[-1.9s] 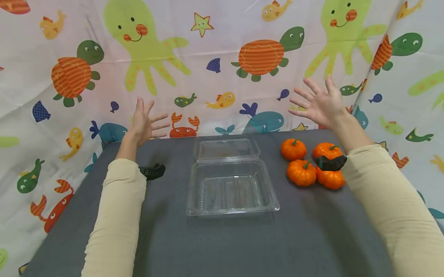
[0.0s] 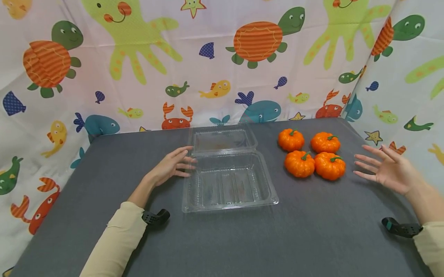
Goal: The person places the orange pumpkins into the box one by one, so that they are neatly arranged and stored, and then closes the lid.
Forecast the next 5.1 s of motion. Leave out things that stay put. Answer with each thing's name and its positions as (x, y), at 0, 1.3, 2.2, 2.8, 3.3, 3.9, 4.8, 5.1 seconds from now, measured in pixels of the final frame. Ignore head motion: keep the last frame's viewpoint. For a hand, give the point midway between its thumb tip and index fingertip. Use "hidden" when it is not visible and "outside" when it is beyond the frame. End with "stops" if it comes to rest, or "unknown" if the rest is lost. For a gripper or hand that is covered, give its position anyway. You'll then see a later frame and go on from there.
small orange pumpkin: (330, 166) (330, 166) (330, 166) (327, 166) (328, 165) (335, 146) (297, 133) (280, 132)
left hand: (193, 149) (203, 154) (203, 154) unknown
right hand: (371, 146) (336, 159) (336, 159) (333, 162) (335, 161) (340, 143) (301, 128) (284, 128)

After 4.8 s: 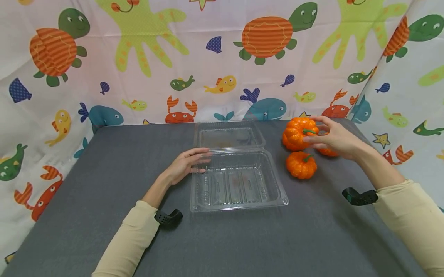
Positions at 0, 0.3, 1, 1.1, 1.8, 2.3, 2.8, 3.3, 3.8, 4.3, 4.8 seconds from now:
small orange pumpkin: (302, 132) (285, 131) (255, 136) (251, 137) (228, 155) (221, 165) (218, 170) stops
right hand: (307, 128) (290, 127) (259, 132) (255, 134) (231, 152) (223, 161) (220, 165) (219, 166) (220, 163) stops

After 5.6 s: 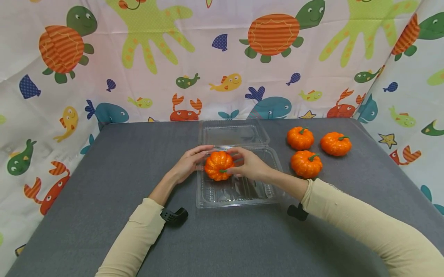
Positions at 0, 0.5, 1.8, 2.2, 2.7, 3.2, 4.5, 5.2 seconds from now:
right hand: (228, 161) (230, 157) (300, 113) (320, 114) (346, 125) (346, 145) (312, 158) (309, 160)

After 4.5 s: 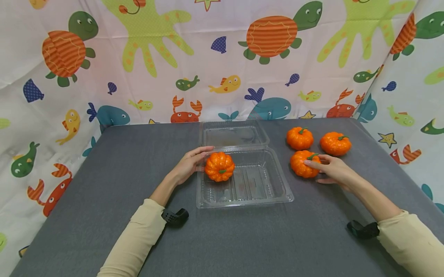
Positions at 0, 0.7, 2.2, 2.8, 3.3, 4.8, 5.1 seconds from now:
small orange pumpkin: (305, 164) (304, 166) (276, 151) (249, 162) (232, 174) (222, 187) (221, 187)
right hand: (312, 158) (308, 160) (280, 147) (253, 159) (236, 171) (224, 184) (224, 183)

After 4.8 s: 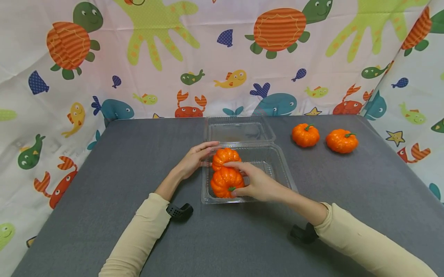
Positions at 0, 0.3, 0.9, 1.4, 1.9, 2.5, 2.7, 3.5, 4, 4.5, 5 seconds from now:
right hand: (229, 180) (229, 179) (235, 175) (257, 150) (278, 138) (311, 127) (321, 126) (358, 123) (366, 129) (358, 138) (349, 135)

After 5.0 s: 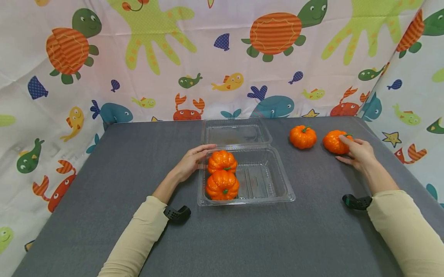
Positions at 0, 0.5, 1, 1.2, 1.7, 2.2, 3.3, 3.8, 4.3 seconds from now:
small orange pumpkin: (337, 142) (336, 141) (336, 138) (335, 136) (331, 132) (316, 132) (265, 150) (255, 157) (251, 161)
right hand: (346, 137) (339, 136) (338, 132) (338, 130) (333, 126) (320, 126) (269, 145) (259, 152) (254, 156)

